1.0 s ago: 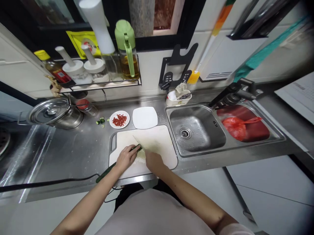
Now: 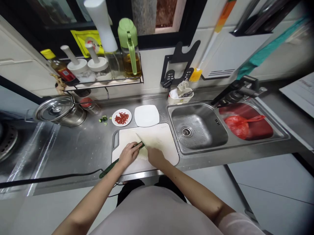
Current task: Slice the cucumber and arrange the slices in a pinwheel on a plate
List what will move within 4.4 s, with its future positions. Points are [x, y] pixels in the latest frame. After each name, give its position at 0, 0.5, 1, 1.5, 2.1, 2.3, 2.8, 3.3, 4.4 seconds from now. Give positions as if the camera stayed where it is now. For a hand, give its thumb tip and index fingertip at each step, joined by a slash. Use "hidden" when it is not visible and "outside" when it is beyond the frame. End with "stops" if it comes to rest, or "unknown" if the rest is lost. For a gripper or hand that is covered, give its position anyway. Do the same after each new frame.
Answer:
kitchen knife with black handle: [145, 146] [145, 146] [144, 145] [146, 149] [147, 146] [150, 145] [155, 146] [154, 147] [153, 143]
thin cucumber slice: hidden hidden hidden hidden [144, 142] [145, 142] [145, 141] [140, 138] [122, 133]
left hand: [138, 150]/[142, 143] [138, 150]/[143, 143] [137, 150]/[142, 144] [137, 151]/[142, 145] [138, 151]/[140, 143] [136, 150]/[137, 142] [141, 142]/[141, 137] [138, 139]/[139, 138] [130, 140]/[132, 139]
right hand: [151, 153]/[148, 152] [150, 152]/[148, 151] [150, 152]/[147, 151] [152, 156]/[150, 155] [152, 150]/[151, 150] [157, 150]/[155, 148] [158, 149]/[156, 143] [160, 149]/[158, 144] [156, 147]/[156, 148]

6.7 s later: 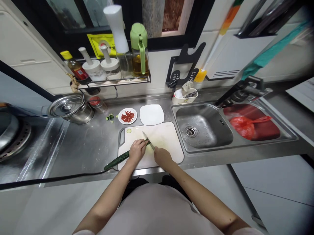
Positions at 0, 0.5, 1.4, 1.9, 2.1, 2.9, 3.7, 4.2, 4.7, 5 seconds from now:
kitchen knife with black handle: [152, 146] [150, 144] [150, 144] [151, 145] [149, 143] [154, 149] [155, 149] [167, 145] stops
left hand: [146, 144]/[148, 143] [146, 144]/[148, 142] [146, 144]/[148, 143] [146, 144]/[148, 142] [146, 144]/[148, 143] [145, 144]/[147, 142] [146, 145]/[147, 140] [150, 141]/[148, 138] stops
right hand: [156, 151]/[155, 151] [155, 149]/[154, 150] [154, 149]/[153, 149] [154, 149]/[153, 150] [153, 148]/[152, 148] [158, 155]/[156, 155] [158, 156]/[157, 155] [168, 149]/[167, 149] stops

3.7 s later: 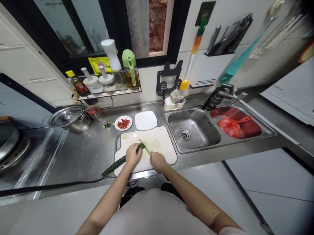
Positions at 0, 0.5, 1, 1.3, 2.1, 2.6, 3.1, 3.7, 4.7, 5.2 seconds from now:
kitchen knife with black handle: [149, 151] [160, 147] [162, 147] [161, 147] [161, 146] [161, 146] [160, 146] [159, 146] [147, 149] [147, 148]
thin cucumber slice: [145, 144] [145, 144] [146, 143] [147, 144] [147, 141] [126, 135] stops
left hand: [140, 148]/[141, 144] [143, 144]/[143, 141] [144, 142]/[144, 141] [144, 142]/[145, 142] [144, 141]/[147, 140] [125, 134]/[125, 134] [125, 135]/[126, 135] [133, 142]/[134, 142] [139, 148]/[142, 146] [140, 148]/[142, 146]
right hand: [152, 157]/[151, 157] [161, 150]/[161, 151] [163, 150]/[163, 152] [162, 149]/[162, 152] [162, 149]/[161, 151] [162, 149]/[161, 151] [162, 149]/[161, 151] [160, 148]/[161, 150] [149, 151]/[150, 152] [149, 152]/[150, 152]

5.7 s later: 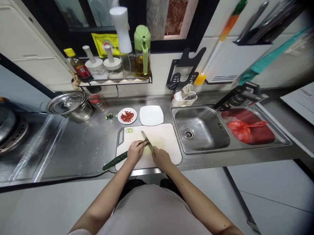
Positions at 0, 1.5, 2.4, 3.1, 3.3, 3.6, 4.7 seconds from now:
right hand: [154, 151]/[154, 151] [153, 150]/[152, 149] [152, 150]/[151, 150] [152, 150]/[150, 149] [150, 148]/[149, 147] [152, 149]/[150, 148] [153, 149]/[153, 150]

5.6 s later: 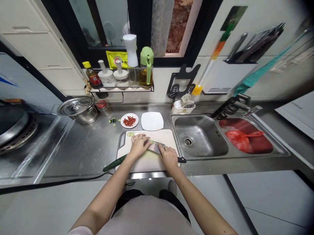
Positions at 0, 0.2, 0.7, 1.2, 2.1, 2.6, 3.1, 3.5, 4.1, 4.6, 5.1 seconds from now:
kitchen knife with black handle: [159, 149] [158, 150] [161, 148] [160, 146] [159, 143] [156, 149] [151, 150] [150, 149] [150, 151] [149, 148] [150, 150]
thin cucumber slice: [151, 142] [150, 143] [136, 136] [134, 134] stops
left hand: [150, 142]/[150, 139] [152, 143]/[151, 142] [134, 136]/[134, 136] [132, 133]/[133, 133] [141, 146]/[143, 145] [143, 148]/[146, 146] stops
right hand: [162, 152]/[160, 144] [162, 153]/[160, 146] [166, 154]/[165, 147] [164, 152]/[164, 146] [161, 148]/[161, 147] [157, 151]/[157, 152] [153, 154]/[153, 154] [153, 155]/[153, 155] [154, 156]/[153, 156] [153, 153]/[151, 153] [154, 156]/[152, 156]

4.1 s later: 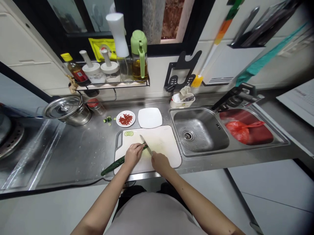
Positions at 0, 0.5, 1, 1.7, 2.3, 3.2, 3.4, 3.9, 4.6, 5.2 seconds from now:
kitchen knife with black handle: [150, 150] [148, 148] [149, 150] [148, 149] [147, 148] [146, 146] [147, 149] [146, 147] [154, 157] [166, 150]
left hand: [142, 148]/[145, 145] [143, 148]/[145, 145] [142, 148]/[145, 145] [142, 148]/[145, 145] [142, 148]/[145, 145] [142, 148]/[145, 145] [142, 148]/[145, 145] [142, 148]/[145, 145] [143, 147]/[144, 145] [147, 143]/[147, 141]
right hand: [154, 156]/[153, 155] [152, 153]/[151, 152] [153, 156]/[152, 156] [152, 155]/[151, 155] [151, 153]/[149, 152] [150, 151]/[148, 150] [152, 154]/[150, 153] [150, 152]/[149, 151] [160, 163]/[158, 163] [169, 155]/[168, 156]

